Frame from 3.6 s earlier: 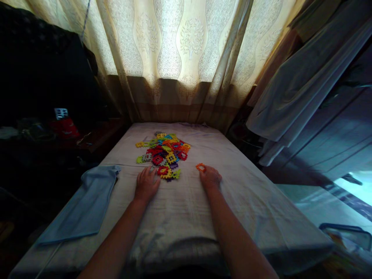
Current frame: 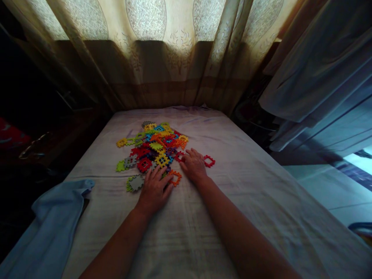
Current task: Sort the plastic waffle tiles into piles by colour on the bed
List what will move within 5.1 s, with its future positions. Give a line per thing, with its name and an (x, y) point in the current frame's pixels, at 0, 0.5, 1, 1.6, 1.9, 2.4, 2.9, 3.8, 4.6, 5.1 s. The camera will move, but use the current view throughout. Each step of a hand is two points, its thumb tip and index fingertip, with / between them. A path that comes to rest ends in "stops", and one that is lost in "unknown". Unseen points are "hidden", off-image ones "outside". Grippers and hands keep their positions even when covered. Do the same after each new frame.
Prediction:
red open-frame tile: (208, 161) (208, 161) (207, 153) (209, 152) (207, 151) (209, 152) hidden hidden hidden hidden
red open-frame tile: (180, 157) (208, 152) (208, 151) (209, 150) (208, 149) (209, 150) hidden hidden hidden hidden
red window tile: (144, 164) (144, 164) (144, 164) (146, 166) (146, 164) (161, 168) (209, 149) stops
left hand: (172, 184)/(174, 177) (171, 184)/(173, 177) (172, 184)/(173, 177) (145, 171)/(140, 163) (146, 170)/(141, 161) (158, 176)/(155, 162) (154, 173)/(155, 162) (151, 150)/(151, 147) (173, 164)/(169, 151) (154, 143)/(149, 138)
right hand: (181, 162)/(181, 160) (206, 154)/(207, 154) (205, 157)/(207, 149) (211, 151)/(211, 147) (207, 149)/(205, 146) (164, 168)/(162, 166) (210, 147)/(211, 144) (219, 150)/(218, 148) (219, 149)/(216, 148) (217, 149)/(215, 148)

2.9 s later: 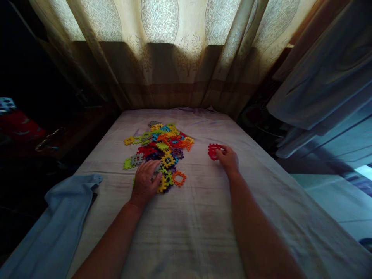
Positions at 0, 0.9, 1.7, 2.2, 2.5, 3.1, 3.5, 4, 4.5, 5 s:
left hand: (159, 173)/(161, 161) (157, 150)/(157, 147) (177, 164)/(174, 152) (160, 143)/(155, 138) (163, 143)/(160, 141) (153, 163)/(153, 156) (160, 157)/(161, 157) (161, 159)/(162, 154) (166, 160)/(165, 159) (163, 156)/(164, 155)
right hand: (215, 150)/(216, 147) (224, 153)/(223, 151) (224, 153)/(221, 151) (222, 152)/(220, 151) (223, 152)/(220, 150) (224, 152)/(220, 150) (223, 152)/(220, 150) (222, 152)/(220, 150) (222, 152)/(220, 150) (221, 149)/(218, 148)

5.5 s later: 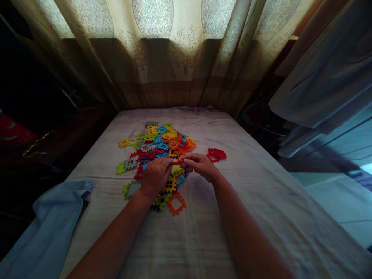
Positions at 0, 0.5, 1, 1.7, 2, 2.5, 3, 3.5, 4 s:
red waffle tile: (177, 163) (220, 146) (216, 154) (216, 154) (216, 154) (216, 154) (216, 154) (216, 154) hidden
red open-frame tile: (135, 155) (135, 155) (135, 156) (133, 154) (139, 147) (174, 165) (198, 155) (221, 160) (222, 161)
left hand: (172, 165)/(172, 164) (149, 153)/(149, 149) (132, 158)/(129, 154) (128, 154)/(125, 148) (139, 149)/(137, 143) (170, 163)/(172, 154) (159, 158)/(159, 152) (139, 165)/(136, 165) (143, 174)/(140, 172)
right hand: (183, 162)/(181, 162) (225, 148)/(224, 148) (226, 153)/(226, 152) (226, 151)/(225, 151) (221, 146)/(219, 147) (181, 164)/(179, 161) (202, 155)/(203, 157) (225, 155)/(225, 158) unknown

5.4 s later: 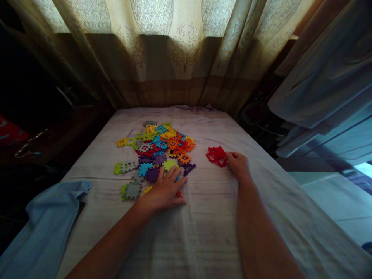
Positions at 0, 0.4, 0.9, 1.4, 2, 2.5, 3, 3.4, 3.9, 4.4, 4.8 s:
orange open-frame tile: (179, 195) (165, 184) (157, 186) stops
red window tile: (151, 152) (151, 152) (151, 152) (153, 146) (153, 149) (170, 161) (211, 151) (219, 156) stops
left hand: (183, 202)/(187, 179) (166, 187)/(173, 175) (157, 166)/(159, 160) (154, 150)/(153, 143) (154, 153)/(150, 144) (169, 168)/(165, 153) (162, 164)/(161, 153) (140, 158)/(142, 155) (145, 148)/(146, 144) (130, 154)/(129, 151) (149, 149)/(147, 146)
right hand: (226, 153)/(224, 155) (230, 150)/(228, 152) (233, 150)/(230, 151) (233, 149)/(230, 150) (232, 149)/(229, 150) (187, 155)/(186, 155) (211, 148)/(211, 145) (227, 153)/(228, 150) (228, 151)/(227, 148) stops

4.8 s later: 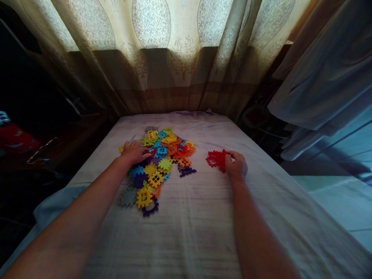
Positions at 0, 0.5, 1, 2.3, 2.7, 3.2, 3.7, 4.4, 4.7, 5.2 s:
red waffle tile: (152, 153) (148, 161) (171, 167) (222, 160) (222, 160) (222, 160) hidden hidden hidden hidden
solid red square tile: hidden hidden hidden (142, 159) (140, 157) (176, 163) (212, 158) (218, 158) stops
left hand: (150, 155)/(148, 151) (149, 162)/(147, 162) (170, 164)/(168, 164) (142, 161)/(139, 159) (139, 157)/(139, 155) (173, 164)/(172, 163) (130, 169)/(132, 165) (120, 173)/(123, 169) stops
right hand: (228, 155)/(224, 153) (227, 155)/(223, 152) (189, 159)/(188, 156) (233, 153)/(231, 152) (228, 150)/(224, 150) (181, 165)/(179, 162) (219, 154)/(218, 154) (189, 151)/(188, 149) (183, 153)/(185, 152) (183, 154)/(185, 150)

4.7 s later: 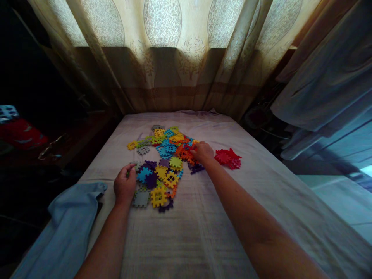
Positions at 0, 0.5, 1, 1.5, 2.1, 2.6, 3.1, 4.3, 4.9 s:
red waffle tile: (189, 148) (191, 148) (203, 141) (215, 156) (223, 157) (223, 157) (223, 157) (223, 157) hidden
red waffle tile: hidden hidden hidden hidden (184, 138) (184, 138) (184, 140) (219, 142) (225, 153)
right hand: (191, 151)/(192, 150) (191, 152)/(192, 148) (209, 144)/(206, 142) (218, 157)/(216, 156) (165, 148)/(170, 142) (166, 144)/(165, 142) (187, 141)/(190, 145) (223, 142)/(220, 141) (186, 143)/(182, 143)

